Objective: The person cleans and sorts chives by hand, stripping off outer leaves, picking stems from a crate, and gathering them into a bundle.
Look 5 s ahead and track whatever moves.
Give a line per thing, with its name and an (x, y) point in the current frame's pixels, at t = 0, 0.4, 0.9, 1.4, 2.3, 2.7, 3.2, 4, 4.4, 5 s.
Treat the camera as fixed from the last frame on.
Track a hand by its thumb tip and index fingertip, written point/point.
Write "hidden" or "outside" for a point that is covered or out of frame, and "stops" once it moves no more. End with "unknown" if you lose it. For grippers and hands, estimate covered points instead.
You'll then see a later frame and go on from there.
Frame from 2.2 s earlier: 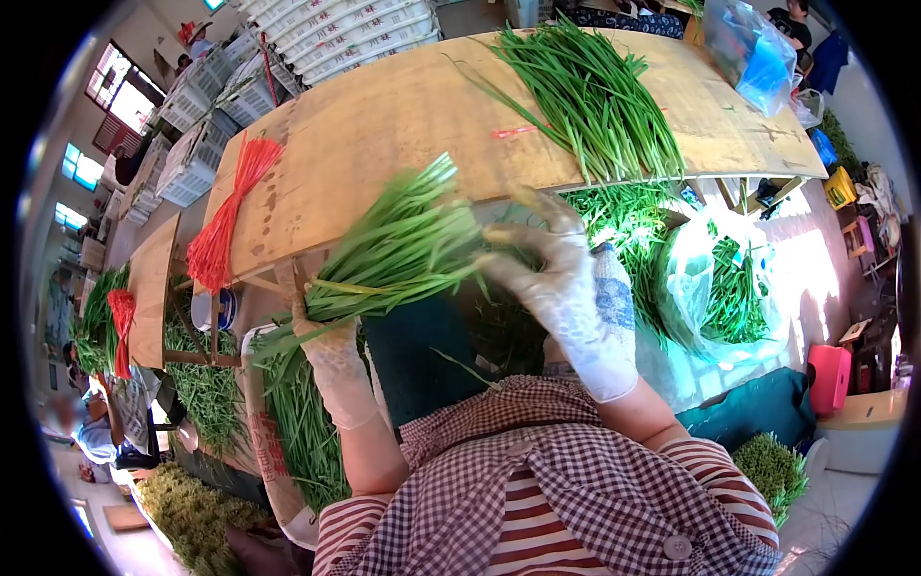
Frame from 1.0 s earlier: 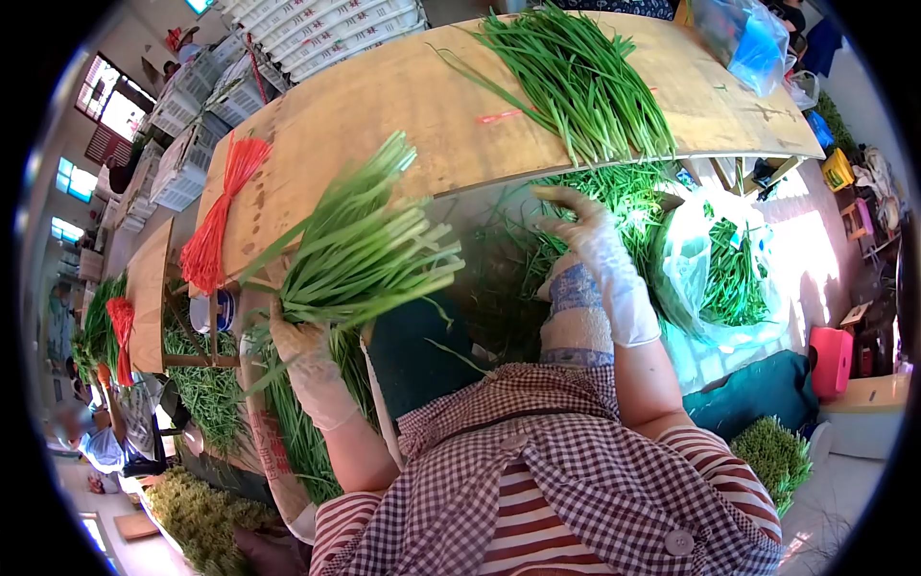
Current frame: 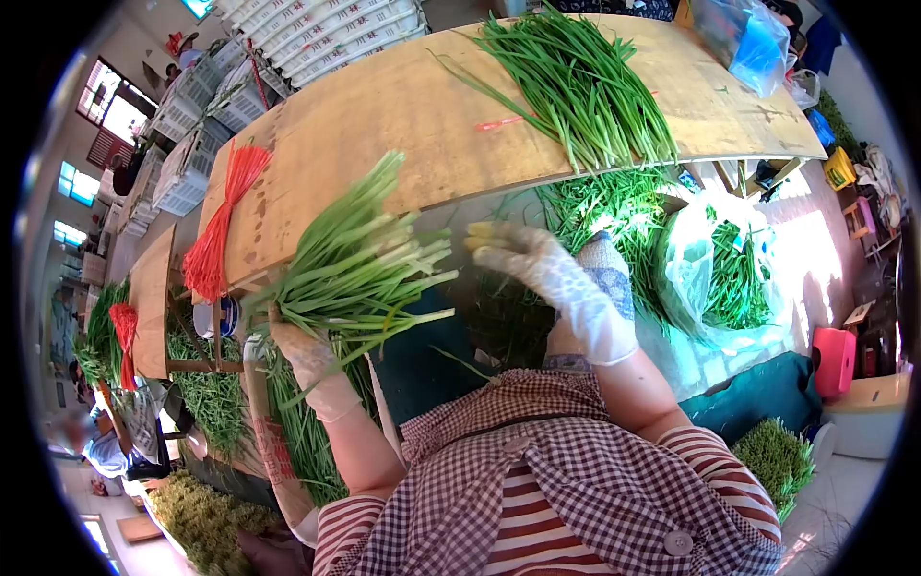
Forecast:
bunch of green chives: (350, 271) (360, 264) (377, 278) (343, 281) (347, 273) (344, 266) (319, 266) (354, 261) (352, 264) (335, 257)
left hand: (272, 302)/(281, 277) (276, 298)/(288, 272) (276, 276)/(287, 270) (220, 280)/(232, 284) (241, 288)/(253, 298) (244, 289)/(255, 298) (179, 307)/(204, 313) (253, 291)/(268, 302) (247, 294)/(257, 305) (245, 299)/(253, 303)
right hand: (479, 256)/(474, 234) (477, 262)/(461, 252) (469, 276)/(457, 267) (459, 272)/(455, 256) (431, 300)/(423, 287) (434, 288)/(435, 267) (463, 240)/(460, 216) (446, 262)/(457, 224) (506, 254)/(505, 260) (503, 237)/(503, 231)

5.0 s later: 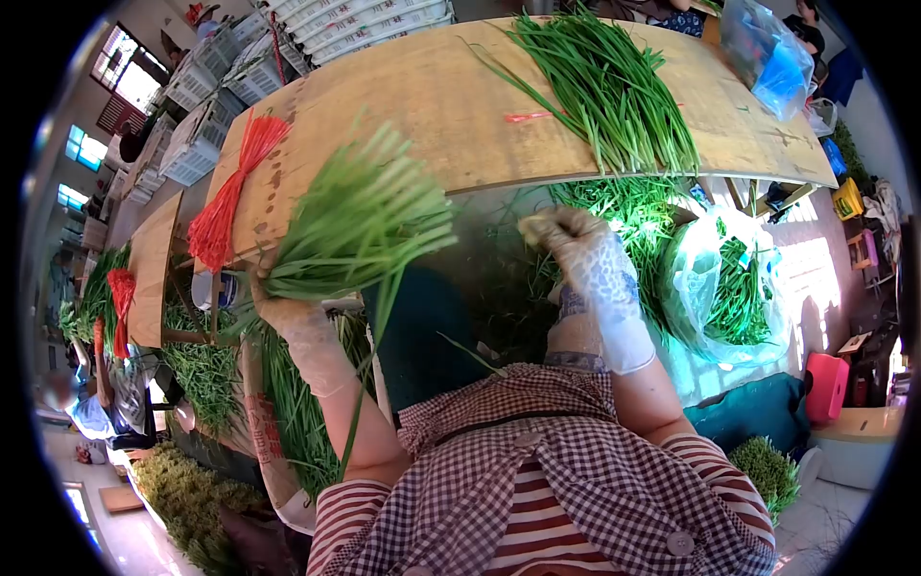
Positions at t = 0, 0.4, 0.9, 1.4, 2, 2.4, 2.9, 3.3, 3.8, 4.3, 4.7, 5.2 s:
bunch of green chives: (353, 233) (361, 247) (371, 254) (377, 261) (363, 275) (371, 277) (366, 276) (367, 278) (371, 280) (355, 281) stops
left hand: (254, 268)/(263, 274) (270, 261)/(279, 267) (267, 261)/(278, 270) (271, 259)/(285, 274) (238, 293)/(253, 294) (260, 281)/(270, 290) (248, 298)/(262, 296) (244, 306)/(257, 305) (262, 286)/(273, 296) (241, 297)/(254, 306) (255, 286)/(268, 299) (249, 288)/(265, 301)
right hand: (530, 228)/(529, 222) (510, 224)/(509, 212) (508, 236)/(498, 234) (471, 278)/(454, 270) (552, 254)/(547, 237) (480, 277)/(474, 264) (473, 295)/(465, 285) (492, 295)/(486, 277) (466, 317)/(466, 298) (524, 280)/(518, 255) (485, 330)/(460, 286) (547, 236)/(533, 227)

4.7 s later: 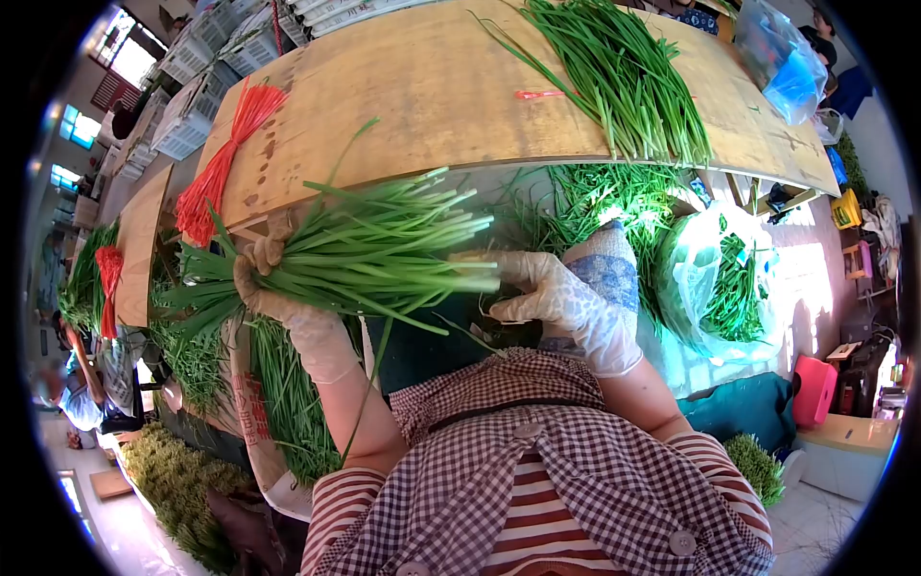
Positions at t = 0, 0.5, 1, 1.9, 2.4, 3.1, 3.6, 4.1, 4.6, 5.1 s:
bunch of green chives: (360, 256) (354, 253) (371, 255) (355, 251) (356, 252) (349, 243) (354, 237) (371, 249) (358, 278) (361, 281)
left hand: (243, 262)/(256, 275) (236, 264)/(253, 277) (256, 242)/(270, 262) (231, 254)/(244, 266) (232, 263)/(247, 276) (227, 245)/(243, 264) (237, 233)/(252, 240) (238, 249)/(254, 265) (215, 292)/(237, 295) (225, 305)/(242, 299)
right hand: (489, 314)/(464, 266) (558, 217)/(543, 207) (467, 295)/(458, 273) (458, 287)/(459, 273) (545, 281)/(533, 272) (627, 225)/(632, 225) (533, 289)/(521, 276) (530, 230)/(525, 203) (548, 241)/(541, 226) (467, 302)/(463, 290)

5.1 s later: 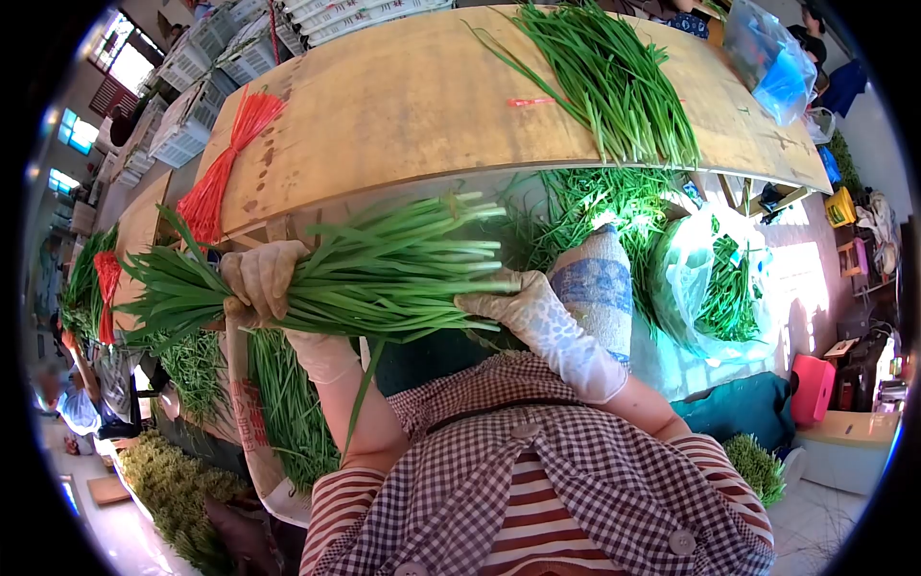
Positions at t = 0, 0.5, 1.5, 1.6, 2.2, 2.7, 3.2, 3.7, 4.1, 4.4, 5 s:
bunch of green chives: (360, 281) (339, 271) (343, 276) (335, 281) (335, 296) (359, 290) (340, 278) (362, 272) (374, 266) (374, 265) (364, 269)
left hand: (228, 303)/(244, 298) (214, 288)/(228, 294) (217, 299)/(231, 302) (208, 313)/(223, 311) (223, 300)/(222, 279) (260, 261)/(263, 259) (218, 285)/(233, 293) (247, 267)/(264, 280) (259, 256)/(274, 272) (257, 251)/(274, 270) (240, 263)/(259, 270)
right hand: (462, 302)/(459, 291) (533, 283)/(524, 279) (516, 276)/(517, 270) (537, 270)/(537, 261) (588, 241)/(586, 234) (445, 336)/(431, 324) (549, 262)/(544, 257) (461, 261)/(468, 217) (461, 254)/(471, 210) (477, 257)/(480, 230) (478, 274)/(479, 249)

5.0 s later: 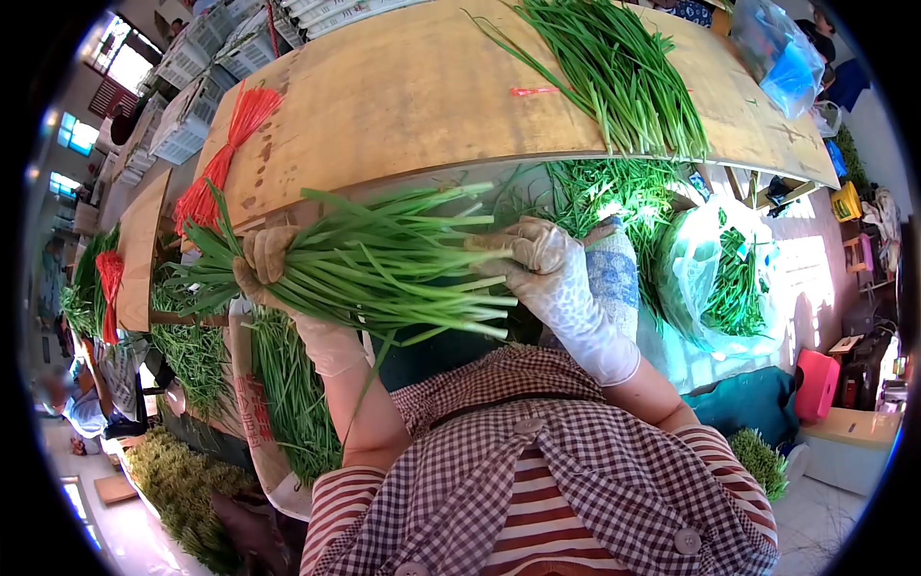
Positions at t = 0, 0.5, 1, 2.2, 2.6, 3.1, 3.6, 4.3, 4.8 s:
bunch of green chives: (363, 266) (361, 276) (379, 283) (362, 303) (350, 303) (363, 302) (339, 301) (342, 319) (360, 332)
left hand: (236, 265)/(256, 270) (233, 277)/(251, 282) (249, 263)/(262, 268) (231, 329)/(241, 318) (220, 335)/(232, 322) (228, 309)/(249, 307) (213, 329)/(227, 321) (231, 312)/(235, 280) (293, 324)/(325, 292)
right hand: (480, 271)/(481, 245) (571, 184)/(554, 195) (479, 284)/(485, 265) (504, 267)/(495, 264) (560, 228)/(557, 211) (466, 295)/(467, 282) (597, 225)/(604, 218) (528, 253)/(540, 246) (434, 256)/(416, 248)

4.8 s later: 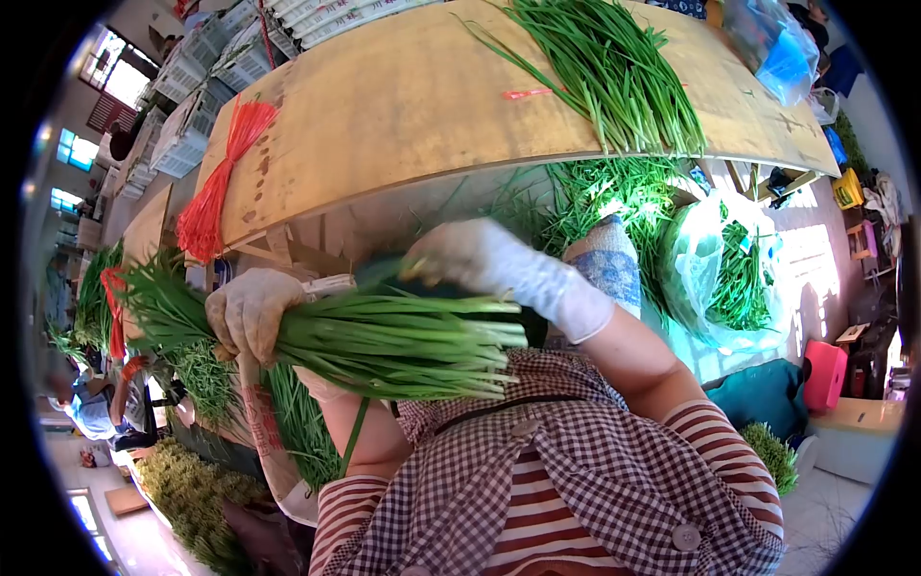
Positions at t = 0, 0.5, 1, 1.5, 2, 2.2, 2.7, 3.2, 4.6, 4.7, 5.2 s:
bunch of green chives: (363, 341) (364, 312) (375, 295) (332, 301) (354, 303) (356, 304) (357, 306) (368, 286) (360, 287) (363, 284) (356, 280)
left hand: (297, 335)/(327, 303) (240, 290)/(252, 288) (263, 252)/(272, 274) (219, 295)/(233, 308) (224, 310)/(241, 311) (226, 313)/(243, 313) (229, 312)/(243, 307) (245, 267)/(257, 282) (249, 277)/(264, 293) (251, 274)/(267, 291) (242, 276)/(258, 291)
right hand: (431, 265)/(414, 258) (499, 264)/(492, 260) (473, 267)/(466, 240) (591, 222)/(591, 208) (504, 238)/(495, 225) (500, 256)/(495, 217) (536, 225)/(536, 210) (488, 273)/(481, 249) (470, 281)/(469, 254) (465, 288)/(467, 250) (508, 245)/(510, 232)

